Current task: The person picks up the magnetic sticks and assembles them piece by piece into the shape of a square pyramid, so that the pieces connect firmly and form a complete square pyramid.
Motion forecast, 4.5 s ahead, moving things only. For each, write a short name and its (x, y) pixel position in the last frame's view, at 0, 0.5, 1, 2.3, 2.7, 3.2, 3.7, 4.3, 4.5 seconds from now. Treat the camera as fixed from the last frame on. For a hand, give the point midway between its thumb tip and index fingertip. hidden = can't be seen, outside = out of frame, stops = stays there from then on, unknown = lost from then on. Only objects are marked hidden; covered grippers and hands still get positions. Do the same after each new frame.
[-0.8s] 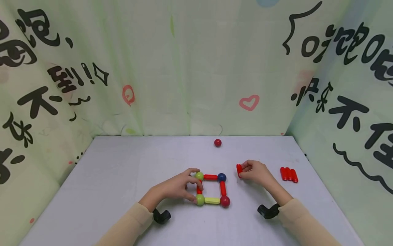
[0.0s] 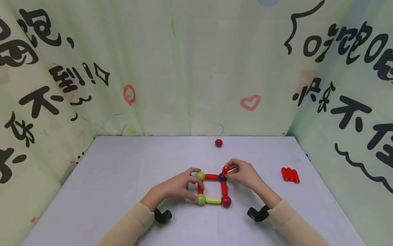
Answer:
red magnetic stick: (225, 170) (225, 170) (221, 169) (205, 164) (202, 165) (201, 167) (201, 167) (200, 167) (196, 172)
red magnetic stick: (285, 174) (285, 174) hidden (250, 172) (237, 168) (225, 168) (225, 168) (225, 168) (220, 168)
left hand: (207, 194) (207, 194) (207, 189) (202, 191) (203, 195) (205, 196) (200, 173) (205, 173) (203, 175)
right hand: (231, 172) (257, 169) (286, 172) (255, 173) (242, 169) (231, 169) (236, 170) (274, 171) (282, 172)

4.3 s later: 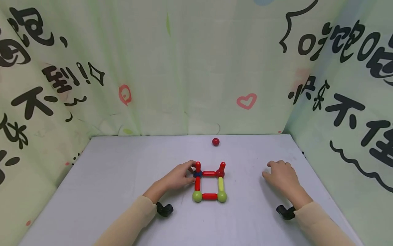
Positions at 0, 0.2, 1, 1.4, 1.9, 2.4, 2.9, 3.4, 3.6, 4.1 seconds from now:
red magnetic stick: (198, 167) (194, 171) (189, 176) (189, 183) (192, 191) (195, 194) stops
red magnetic stick: (222, 167) (218, 167) (206, 161) (197, 162) (195, 167) stops
red magnetic stick: hidden hidden hidden (278, 169) (273, 173) (254, 162) (226, 166) (220, 170) stops
left hand: (203, 172) (200, 174) (196, 182) (198, 187) (203, 192) (203, 198) stops
right hand: (270, 169) (279, 170) (283, 169) (281, 169) (276, 170) (256, 161) (230, 163) (225, 166) (225, 167) (233, 168)

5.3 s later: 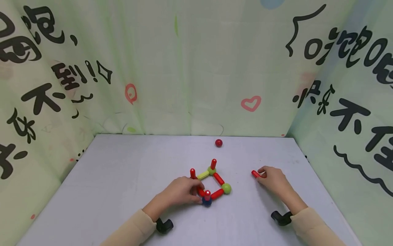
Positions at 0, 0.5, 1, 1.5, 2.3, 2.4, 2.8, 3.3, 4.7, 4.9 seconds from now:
red magnetic stick: (208, 195) (211, 196) (212, 196) (212, 197) (223, 197) (222, 197) (219, 195) (216, 191) (212, 190) (212, 190)
red magnetic stick: (193, 174) (192, 177) (192, 178) (191, 179) (195, 192) (195, 193) (195, 193) (201, 190) stops
red magnetic stick: (213, 164) (210, 164) (209, 164) (208, 164) (201, 169) (201, 169) (201, 169) (195, 170) stops
red magnetic stick: (256, 175) (241, 173) (230, 175) (228, 176) (223, 171) (223, 171) (223, 171) (217, 169) stops
left hand: (208, 195) (205, 194) (196, 179) (199, 184) (203, 197) (203, 196) (202, 194) (206, 194) (200, 167) (202, 170)
right hand: (262, 175) (245, 174) (235, 176) (234, 178) (232, 184) (230, 189) (224, 195) (220, 192) (222, 166) (220, 168)

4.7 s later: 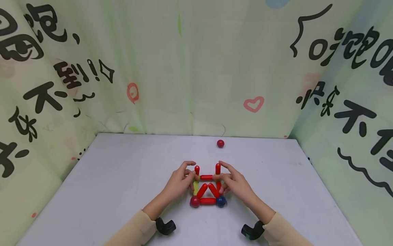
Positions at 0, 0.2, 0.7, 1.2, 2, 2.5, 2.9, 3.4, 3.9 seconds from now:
red magnetic stick: (197, 170) (198, 172) (202, 178) stops
red magnetic stick: (218, 169) (217, 169) (213, 179) stops
left hand: (201, 168) (204, 171) (207, 177) (208, 180) (205, 182) (204, 186) stops
right hand: (224, 167) (222, 169) (218, 178) (217, 181) (221, 176) (231, 162) (232, 158) (226, 146) (225, 151)

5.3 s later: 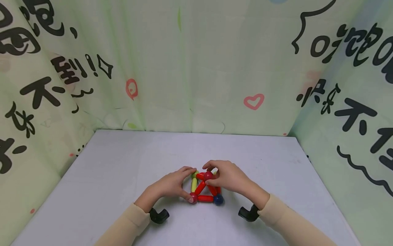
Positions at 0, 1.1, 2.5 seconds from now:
left hand: (202, 183) (205, 184) (209, 175)

